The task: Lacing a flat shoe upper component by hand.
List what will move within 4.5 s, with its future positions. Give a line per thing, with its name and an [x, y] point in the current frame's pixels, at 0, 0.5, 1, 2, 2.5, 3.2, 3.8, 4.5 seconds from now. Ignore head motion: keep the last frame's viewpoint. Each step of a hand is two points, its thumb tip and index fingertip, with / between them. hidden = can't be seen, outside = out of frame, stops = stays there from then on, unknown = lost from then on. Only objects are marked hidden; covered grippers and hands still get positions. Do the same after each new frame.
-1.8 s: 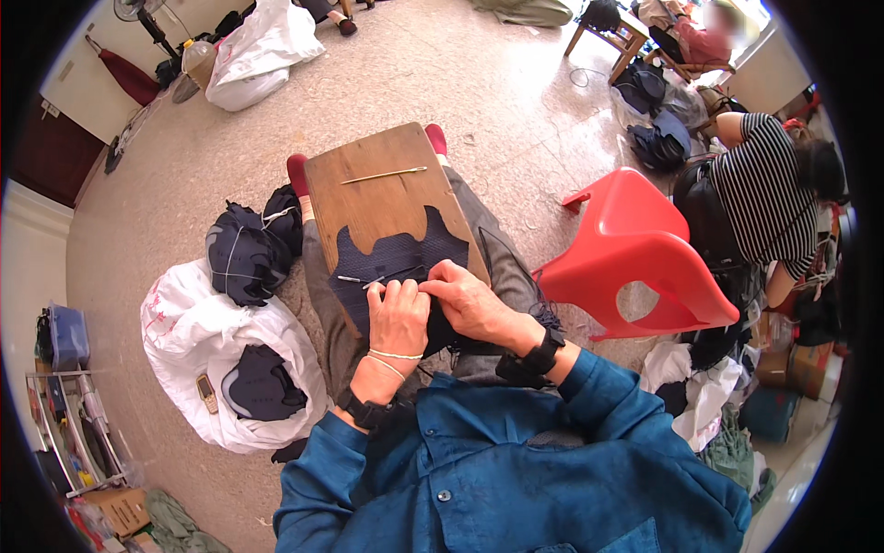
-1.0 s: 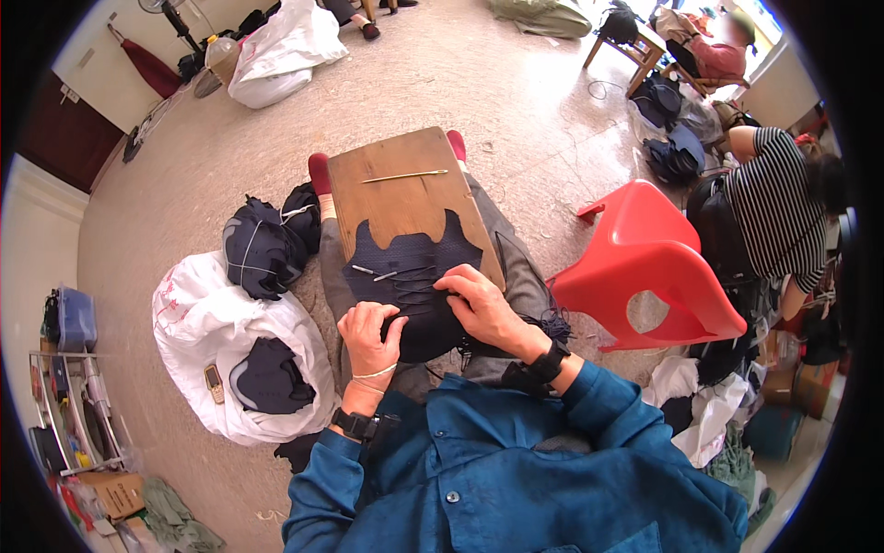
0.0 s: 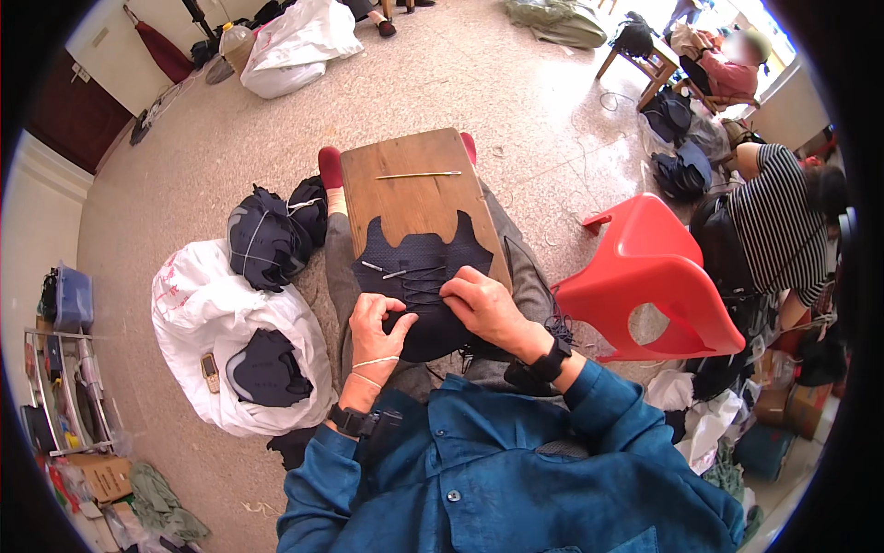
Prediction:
left hand: [415, 318]/[401, 307] [413, 311]/[401, 306] [408, 309]/[400, 304] [411, 310]/[403, 305] [409, 289]/[406, 286] [408, 290]/[401, 280] [392, 279]/[391, 273] [418, 272]/[415, 269]
right hand: [449, 299]/[448, 294] [456, 298]/[459, 292] [439, 291]/[444, 287] [429, 287]/[430, 281] [443, 283]/[440, 274] [444, 269]/[442, 266] [465, 261]/[458, 255] [469, 255]/[457, 251]

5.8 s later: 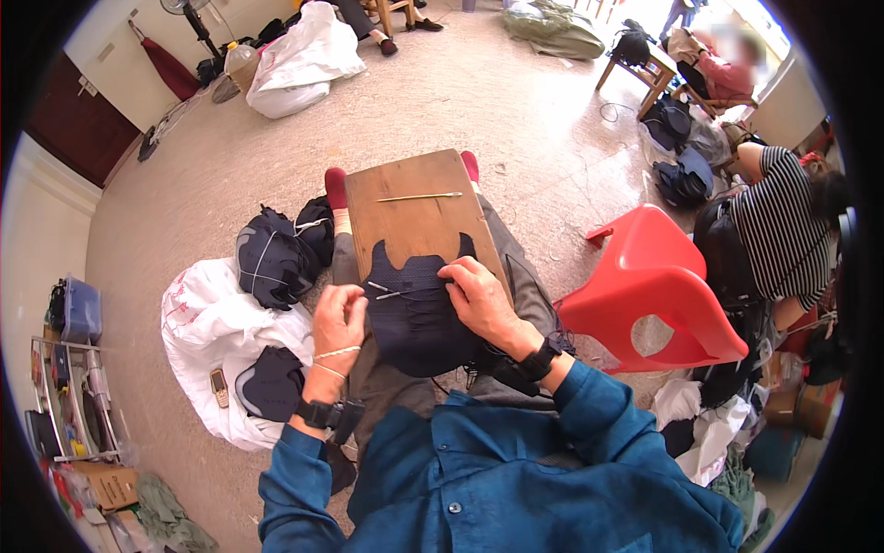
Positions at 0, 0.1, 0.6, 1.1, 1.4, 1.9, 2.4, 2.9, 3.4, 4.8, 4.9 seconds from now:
dark shoelace with silver tips: [420, 300] [418, 300] [398, 294] [412, 298] [412, 293] [413, 292] [410, 290] [410, 289] [409, 290] [413, 302] [413, 302]
left hand: [362, 299]/[359, 294] [373, 308]/[368, 304] [383, 288]/[384, 287] [383, 293]/[381, 294] [394, 287]/[384, 295] [396, 289]/[387, 291] [389, 289]/[384, 287] [395, 293]/[395, 280] [399, 293]/[396, 280] [387, 295]/[382, 293] [387, 295]/[383, 293]
right hand: [450, 287]/[444, 275] [439, 287]/[433, 277] [404, 293]/[399, 284] [429, 285]/[429, 282] [423, 282]/[427, 282] [423, 283]/[424, 281] [420, 282]/[421, 279] [420, 281]/[422, 279] [417, 284]/[419, 281] [432, 295]/[433, 276] [431, 295]/[432, 277]

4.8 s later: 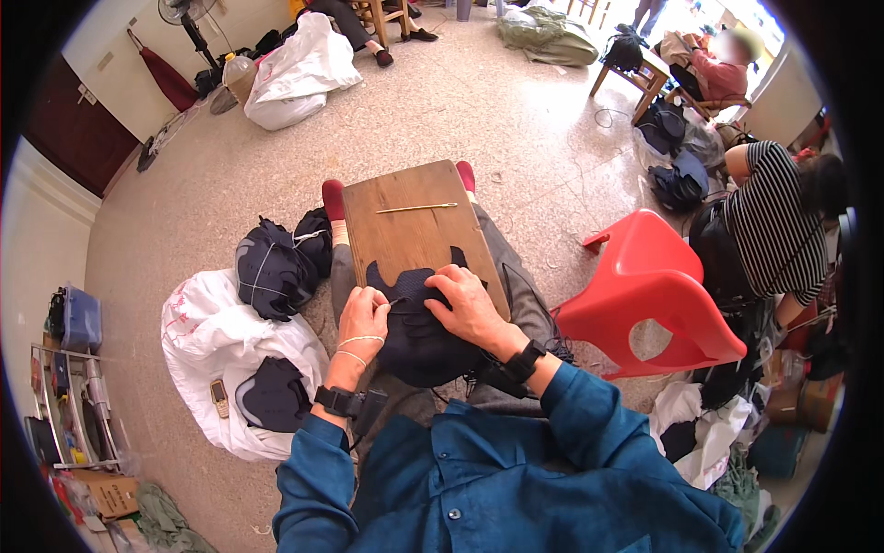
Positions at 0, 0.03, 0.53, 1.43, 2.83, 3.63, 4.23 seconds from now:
dark shoelace with silver tips: [412, 311] [411, 311] [399, 308] [399, 310] [408, 317] [383, 313] [382, 318]
left hand: [385, 305]/[381, 303] [386, 304]/[381, 303] [381, 301]/[375, 300] [370, 305]/[357, 301] [363, 330]/[367, 324] [351, 327]/[357, 324] [353, 323]/[358, 324]
right hand: [430, 304]/[431, 285] [430, 304]/[430, 286] [416, 304]/[419, 295] [421, 295]/[416, 290] [429, 311]/[425, 306] [391, 319]/[387, 315] [389, 322]/[393, 317]

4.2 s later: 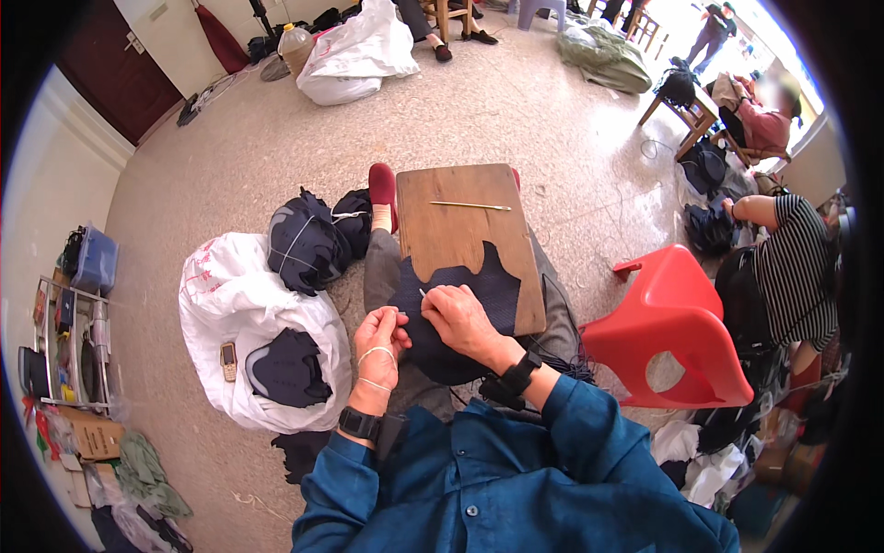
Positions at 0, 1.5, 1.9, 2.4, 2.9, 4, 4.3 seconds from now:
dark shoelace with silver tips: [420, 307] [418, 311] [418, 311] [420, 315] [425, 306] [445, 306] [441, 308]
left hand: [390, 308]/[394, 309] [399, 307]/[405, 308] [401, 307]/[404, 308] [408, 310]/[411, 309] [413, 305]/[417, 305] [424, 300]/[424, 293] [420, 306]/[421, 300]

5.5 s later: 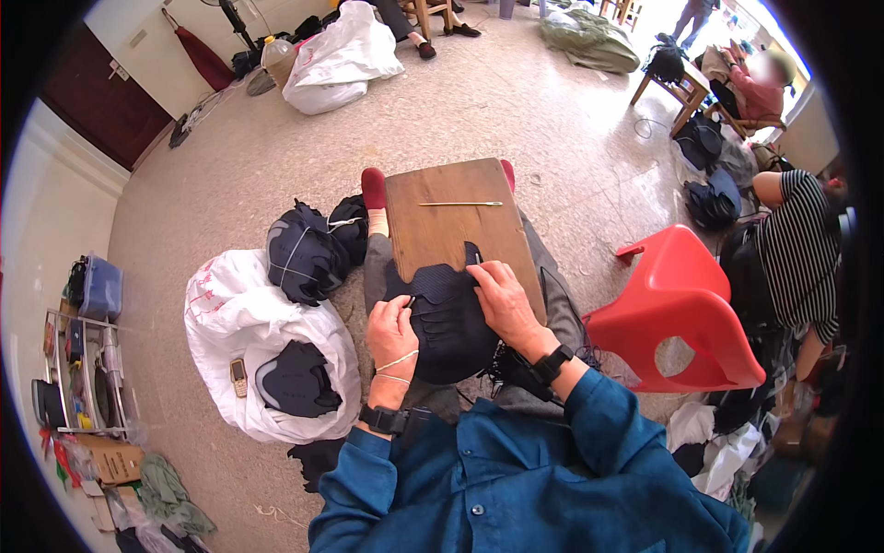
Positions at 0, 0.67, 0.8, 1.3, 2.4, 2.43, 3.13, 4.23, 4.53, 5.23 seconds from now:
navy fabric shoe upper: [442, 317] [443, 315] [443, 315] [445, 314] [444, 326] [444, 327] [442, 327] [452, 332] [455, 329] [459, 329]
left hand: [406, 308]/[408, 301] [410, 303]/[412, 297] [409, 303]/[411, 296] [408, 305]/[410, 298] [411, 299]/[416, 295] [412, 298]/[417, 295] [414, 294]/[418, 287] [431, 311]/[424, 296] [432, 311]/[425, 294] [437, 309]/[432, 292]
right hand: [480, 288]/[472, 267] [482, 289]/[472, 268] [482, 289]/[473, 267] [483, 290]/[473, 268] [434, 304]/[433, 292] [434, 304]/[433, 291] [431, 292]/[431, 290] [451, 310]/[456, 299] [458, 297]/[466, 292] [455, 306]/[461, 298]

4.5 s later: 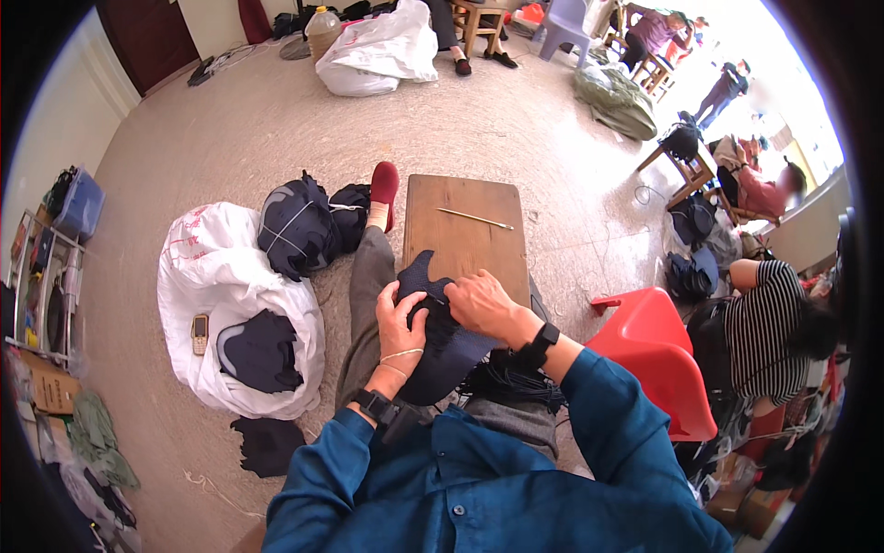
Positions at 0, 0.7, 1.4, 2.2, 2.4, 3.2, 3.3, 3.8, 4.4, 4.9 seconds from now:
navy fabric shoe upper: [442, 333] [444, 334] [447, 322] [440, 313] [440, 316] [447, 320] [444, 325] [453, 319] [460, 314] [463, 314]
dark shoelace with silver tips: [439, 308] [437, 313] [451, 307] [442, 308] [442, 319] [446, 323] [444, 324] [449, 309] [459, 303] [459, 293]
left hand: [423, 311]/[421, 293] [428, 311]/[428, 294] [429, 317]/[419, 290] [415, 321]/[435, 323] [422, 343]/[439, 344] [424, 303]/[420, 295] [422, 302]/[417, 296] [420, 296]/[417, 289] [430, 308]/[443, 282] [434, 302]/[441, 280]
right hand: [452, 303]/[460, 301] [444, 312]/[452, 306] [497, 287]/[506, 290] [435, 358]/[437, 347] [443, 388]/[436, 373] [474, 353]/[477, 299] [475, 357]/[486, 305] [499, 298]/[490, 283] [482, 299]/[481, 292] [469, 289]/[474, 286]

